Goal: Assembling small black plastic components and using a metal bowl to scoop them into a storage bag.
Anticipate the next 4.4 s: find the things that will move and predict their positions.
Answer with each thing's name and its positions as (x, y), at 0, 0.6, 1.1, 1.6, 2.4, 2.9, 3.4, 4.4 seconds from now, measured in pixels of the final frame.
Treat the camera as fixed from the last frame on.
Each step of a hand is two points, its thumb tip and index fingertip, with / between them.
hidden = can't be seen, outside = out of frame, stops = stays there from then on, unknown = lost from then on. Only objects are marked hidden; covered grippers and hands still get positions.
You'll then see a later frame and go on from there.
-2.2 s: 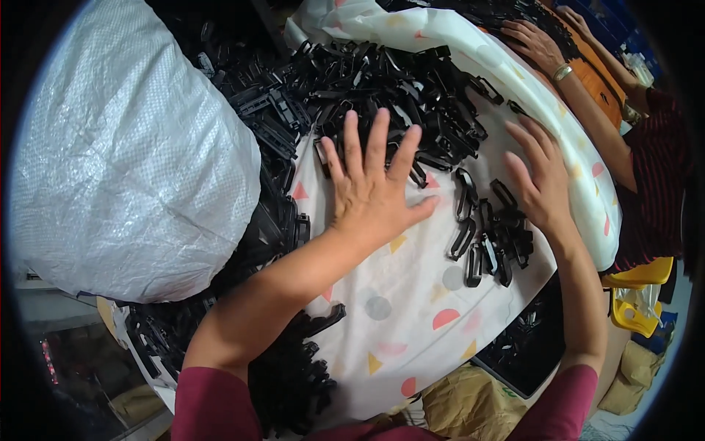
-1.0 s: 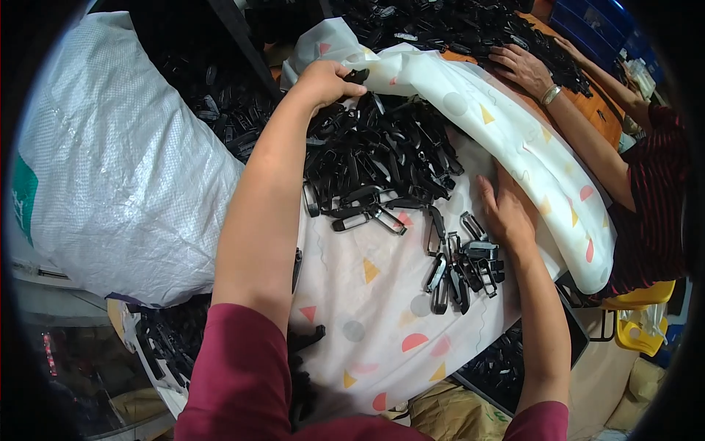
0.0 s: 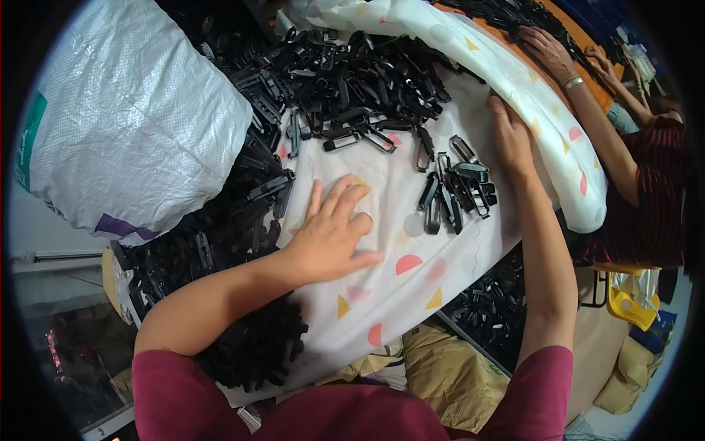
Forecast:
pile of black plastic clips: (366, 86) (347, 80) (347, 76) (353, 76) (341, 85) (333, 74) (333, 74) (325, 77)
left hand: (369, 250)/(358, 229) (385, 248)/(364, 230) (384, 250)/(364, 234) unknown
right hand: (491, 104)/(488, 99) (381, 126)/(375, 81) (430, 63)/(421, 44) (433, 33)/(421, 18) (415, 89)/(392, 84) (309, 166)/(306, 163) (315, 223)/(289, 203) (346, 117)/(325, 93)

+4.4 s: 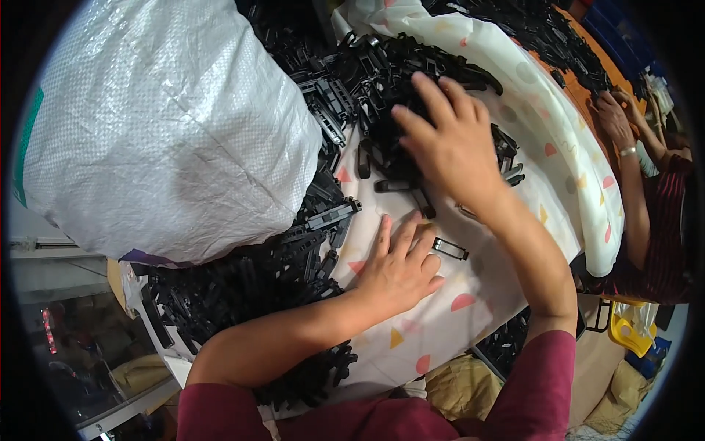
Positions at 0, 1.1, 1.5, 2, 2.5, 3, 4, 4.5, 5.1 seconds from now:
pile of black plastic clips: (424, 110) (449, 115) (449, 108) (444, 102) (451, 103) (433, 89) (432, 115) (440, 125) (422, 108)
right hand: (416, 145)/(399, 116) (392, 186)/(379, 171) (394, 148)/(389, 134) (470, 92)/(455, 78) (527, 176)/(534, 144) (483, 146)/(484, 100) (431, 160)/(416, 132) (503, 215)/(504, 178) (446, 173)/(457, 113)

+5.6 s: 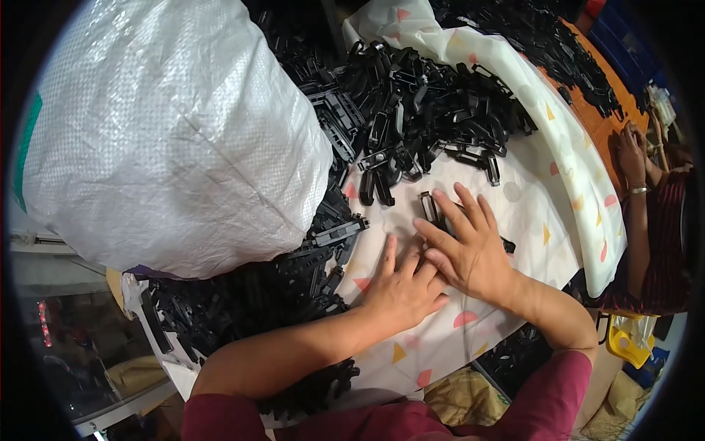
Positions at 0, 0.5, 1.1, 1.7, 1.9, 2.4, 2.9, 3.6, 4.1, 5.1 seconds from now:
pile of black plastic clips: (430, 112) (436, 107) (445, 107) (441, 99) (441, 95) (451, 98) (437, 88) stops
brown paper sack with white lining: (465, 397) (465, 397) (465, 397) (465, 397) (465, 397) (465, 397) (465, 397) (465, 397) (476, 418) (465, 437)
left hand: (443, 301)/(430, 282) (441, 300)/(427, 281) (437, 299)/(427, 278) (437, 295)/(425, 282) (438, 295)/(426, 280) (435, 294)/(423, 281) (434, 292)/(421, 281) (393, 286)/(390, 262) (412, 400)/(435, 391) outside
right hand: (432, 255)/(420, 226) (393, 195)/(388, 179) (434, 249)/(425, 215) (463, 154)/(453, 137) (462, 140)/(458, 127) (423, 162)/(411, 139) (479, 119)/(508, 87) (533, 347)/(557, 319) outside (443, 410)/(442, 407)

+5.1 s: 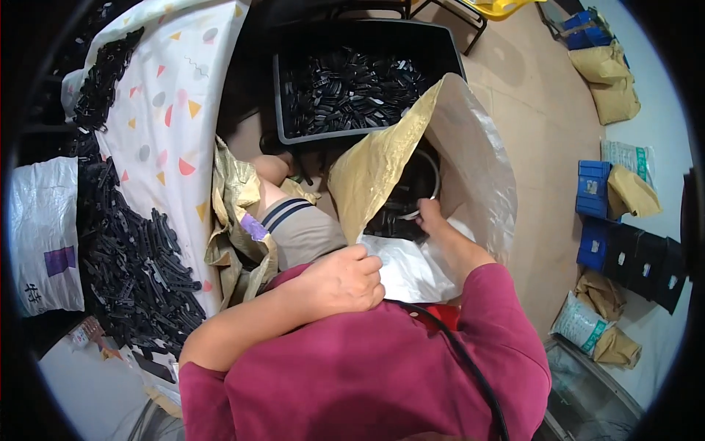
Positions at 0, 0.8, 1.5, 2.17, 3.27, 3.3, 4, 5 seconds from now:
round metal bowl: (410, 185) (415, 193) (424, 188) (463, 213) (138, 114) (135, 112) (103, 62) (432, 154)
brown paper sack with white lining: (424, 187) (424, 185) (436, 187) (434, 204) (312, 261) (312, 261) (312, 261) (446, 203)
left hand: (367, 297)/(366, 292) (376, 276)/(370, 278) (374, 277)/(370, 276) (371, 279)/(369, 277) (215, 156)/(178, 152) (214, 155)/(178, 152) (231, 135)/(211, 109) (366, 275)/(355, 243)
right hand: (421, 204)/(419, 204) (443, 212)/(439, 213) (458, 217)/(456, 209) (493, 250)/(495, 233) (145, 92)/(134, 51) (144, 92)/(131, 53) (137, 41)/(98, 43) (444, 176)/(425, 153)

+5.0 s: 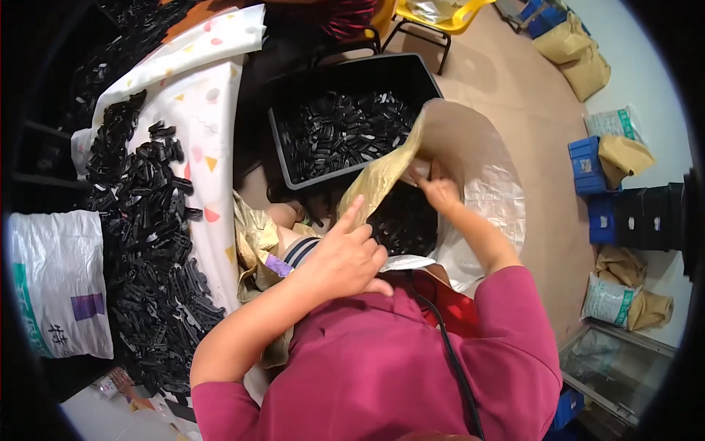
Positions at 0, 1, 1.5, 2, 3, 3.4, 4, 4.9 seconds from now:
round metal bowl: (419, 172) (396, 213) (413, 212) (447, 213) (145, 169) (125, 194) (90, 181) (416, 186)
brown paper sack with white lining: (432, 198) (408, 192) (419, 198) (428, 194) (414, 194) stops
left hand: (383, 284)/(366, 259) (380, 280)/(379, 276) (386, 258)/(380, 259) (378, 273)/(374, 260) (208, 206)/(146, 236) (189, 211)/(136, 244) (181, 218)/(145, 220) (270, 207)/(231, 177)
right hand: (434, 189)/(412, 173) (412, 219)/(411, 212) (441, 225)/(439, 220) (482, 237)/(480, 222) (152, 143)/(143, 128) (110, 180)/(100, 161) (83, 166)/(65, 144) (450, 183)/(423, 162)

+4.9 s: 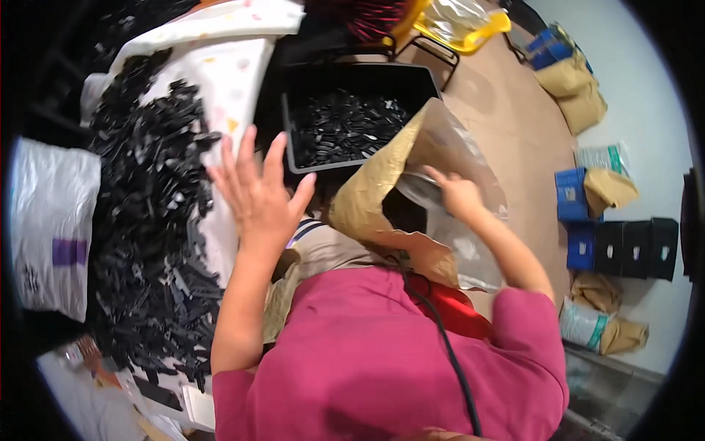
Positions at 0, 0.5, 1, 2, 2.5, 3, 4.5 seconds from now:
round metal bowl: (422, 190) (408, 211) (408, 223) (469, 203) (185, 129) (136, 117) (215, 420)
left hand: (299, 175)/(271, 137) (236, 224)/(220, 199) (266, 226)/(254, 201) (356, 240)/(340, 194) (223, 198)/(159, 217) (206, 164)/(151, 169) (247, 440)/outside
right hand: (453, 191)/(432, 169) (414, 223)/(418, 207) (420, 228)/(415, 225) (512, 228)/(508, 205) (224, 100)/(214, 87) (129, 86)/(123, 77) (242, 316)/(221, 302)

